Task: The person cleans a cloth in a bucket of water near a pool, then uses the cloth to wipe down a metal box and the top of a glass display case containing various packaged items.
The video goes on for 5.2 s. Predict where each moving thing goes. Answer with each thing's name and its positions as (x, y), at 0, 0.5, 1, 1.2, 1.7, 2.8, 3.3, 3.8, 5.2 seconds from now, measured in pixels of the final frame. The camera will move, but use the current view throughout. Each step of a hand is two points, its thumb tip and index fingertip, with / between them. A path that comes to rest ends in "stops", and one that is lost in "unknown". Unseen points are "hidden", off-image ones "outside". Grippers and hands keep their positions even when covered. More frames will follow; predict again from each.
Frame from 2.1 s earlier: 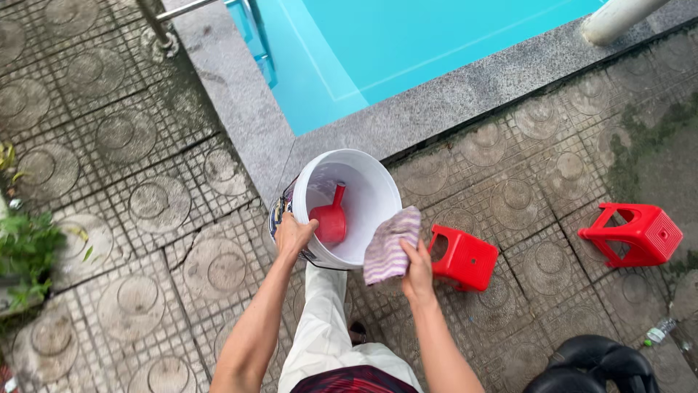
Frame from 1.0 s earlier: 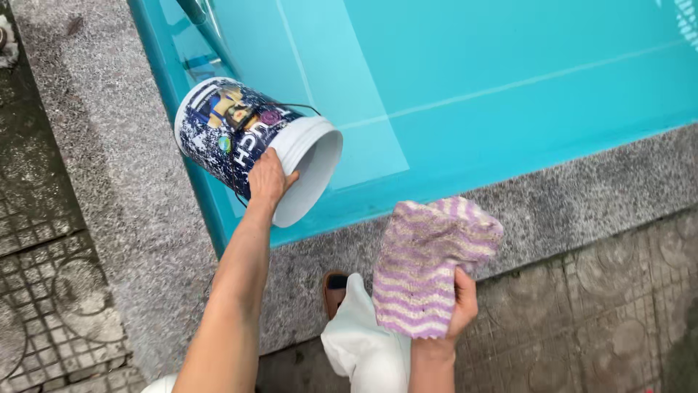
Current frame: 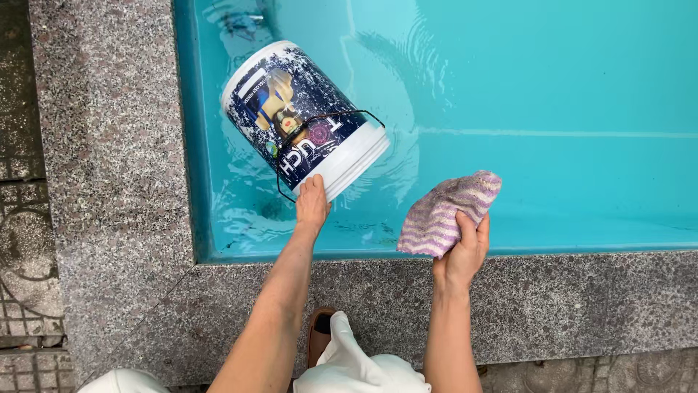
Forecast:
white bucket with dark blue label: (303, 122) (321, 152) (340, 181) (322, 207) (217, 297) outside outside stops
purple and white striped cloth: (447, 213) (442, 230) (461, 273) (425, 282) outside outside outside outside outside
red plastic water scoop: hidden hidden (307, 230) (279, 272) outside outside outside outside (18, 383)
left hand: (329, 205)/(319, 184) (340, 195)/(317, 175) (284, 216)/(278, 214) (243, 276)/(241, 263) outside outside outside outside outside/(126, 390)
right hand: (461, 214)/(472, 195) (457, 231)/(469, 210) (479, 272)/(497, 237) (451, 274)/(463, 232) outside/(188, 381) outside outside outside outside

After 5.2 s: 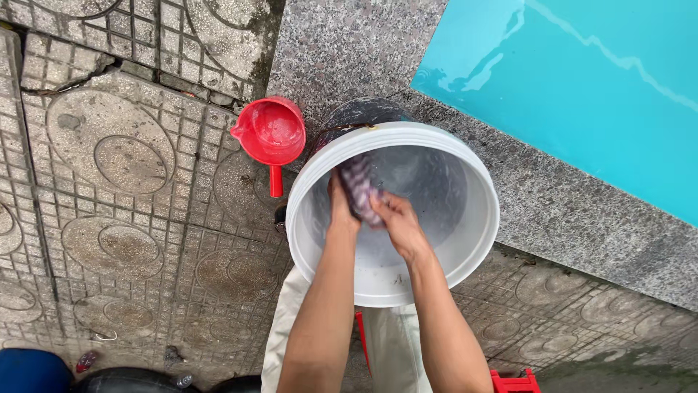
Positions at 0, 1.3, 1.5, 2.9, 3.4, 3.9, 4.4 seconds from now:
purple and white striped cloth: (361, 190) (361, 192) (371, 184) (354, 183) (377, 189) (371, 195) (365, 195)
left hand: (341, 176)/(350, 174) (360, 179)/(366, 169) (360, 184)/(362, 171) (348, 184)/(356, 170) (365, 198)/(371, 183) (359, 187)/(366, 172) (352, 183)/(361, 180)
right hand: (374, 202)/(367, 204) (360, 192)/(367, 187) (378, 161)/(382, 164) (352, 194)/(361, 196) (378, 163)/(383, 167) (378, 176)/(383, 169) (352, 212)/(355, 216)

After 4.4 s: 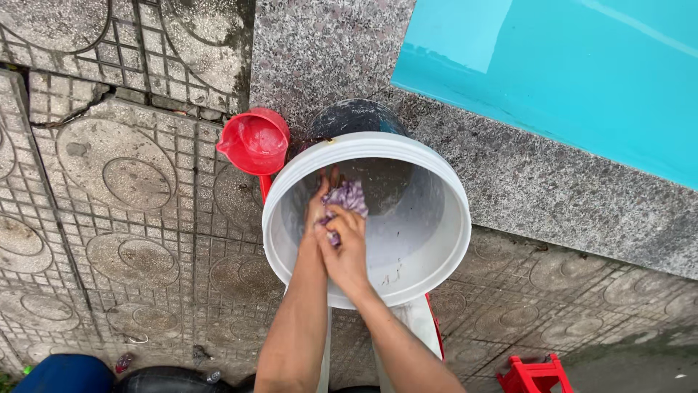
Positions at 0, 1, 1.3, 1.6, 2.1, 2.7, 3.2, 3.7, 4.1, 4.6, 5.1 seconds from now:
purple and white striped cloth: (346, 201) (358, 176) (368, 210) (347, 212) (359, 233) (331, 249) (336, 248) (338, 142) (352, 149) (345, 219) (351, 235)
left hand: (336, 188)/(347, 183) (326, 160)/(332, 159) (347, 184)/(350, 167) (350, 201)/(352, 180) (349, 239)/(353, 210) (322, 222)/(322, 196) (338, 225)/(342, 200) (323, 178)/(312, 183) (337, 176)/(326, 183) (338, 190)/(337, 181) (324, 212)/(345, 204)
right hand: (330, 220)/(334, 223) (355, 171)/(355, 173) (371, 189)/(367, 180) (350, 207)/(358, 199) (368, 200)/(371, 205) (329, 272)/(332, 268) (331, 270)/(338, 270) (362, 157)/(367, 131) (366, 146)/(373, 134) (360, 273)/(362, 267) (353, 222)/(355, 221)

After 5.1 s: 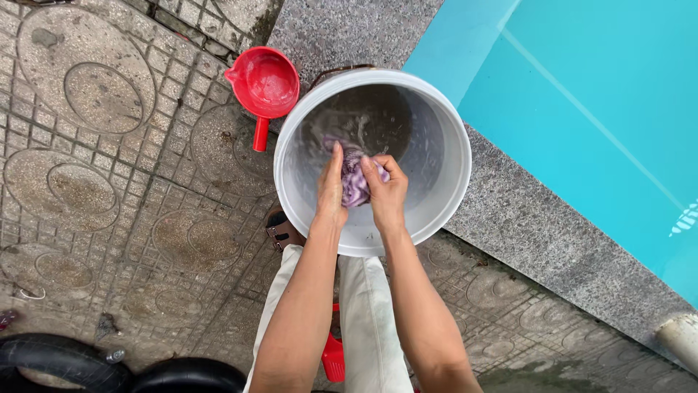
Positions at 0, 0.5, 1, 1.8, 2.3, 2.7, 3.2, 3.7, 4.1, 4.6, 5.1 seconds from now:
white bucket with dark blue label: (372, 160) (372, 160) (372, 160) (372, 160) (372, 160) (391, 154) (357, 118) outside outside outside outside
purple and white striped cloth: (354, 177) (369, 185) (368, 181) (372, 177) (375, 208) (356, 209) (253, 263) outside outside outside outside
left hand: (336, 147)/(350, 152) (363, 156)/(370, 151) (349, 152)/(362, 165) (358, 172)/(367, 177) (352, 171)/(367, 180) (324, 179)/(339, 181) (198, 223)/(233, 231) outside outside outside outside
right hand: (365, 160)/(365, 161) (374, 167)/(380, 165) (356, 170)/(361, 173) (368, 170)/(371, 185) (383, 204)/(382, 179) (421, 216)/(436, 200) (366, 201)/(366, 189) outside outside outside outside

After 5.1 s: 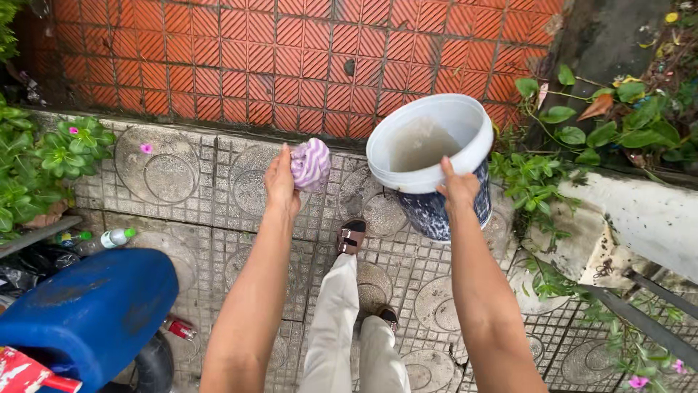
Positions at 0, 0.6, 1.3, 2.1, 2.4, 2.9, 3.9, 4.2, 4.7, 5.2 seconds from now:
white bucket with dark blue label: (432, 164) (408, 152) (443, 136) (543, 331) outside outside outside outside outside outside
purple and white striped cloth: (310, 165) (288, 175) (313, 183) (408, 275) outside outside outside outside outside outside
left hand: (283, 148)/(293, 153) (264, 162)/(274, 164) (293, 166)/(300, 171) (416, 257)/(416, 257) (487, 392)/(484, 384) outside outside outside outside outside
right hand: (444, 163)/(446, 171) (377, 129)/(397, 136) (382, 142)/(408, 140) (541, 390)/(535, 372) outside outside outside outside outside outside

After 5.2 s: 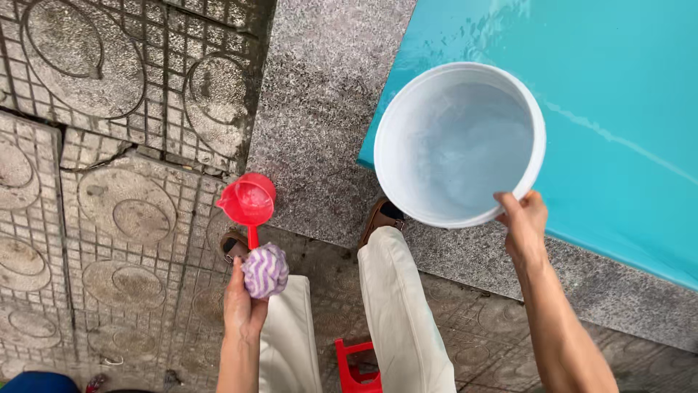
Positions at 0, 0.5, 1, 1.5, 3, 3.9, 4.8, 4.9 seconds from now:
white bucket with dark blue label: (460, 145) (349, 191) (330, 231) stops
purple and white striped cloth: (265, 270) (246, 281) (316, 220) (334, 203) (318, 209) (310, 211) hidden hidden
left hand: (236, 259)/(255, 251) (208, 263)/(225, 254) (302, 205)/(301, 203) (317, 198)/(313, 194) (314, 224)/(321, 215) (310, 218)/(319, 208) (306, 210)/(296, 205) (305, 212)/(298, 208)
right hand: (499, 196)/(509, 191) (389, 267)/(395, 249) (341, 295)/(344, 287) (346, 191)/(348, 188) (334, 201)/(336, 205) (300, 231)/(306, 233) (347, 192)/(350, 185) (346, 197)/(350, 195)

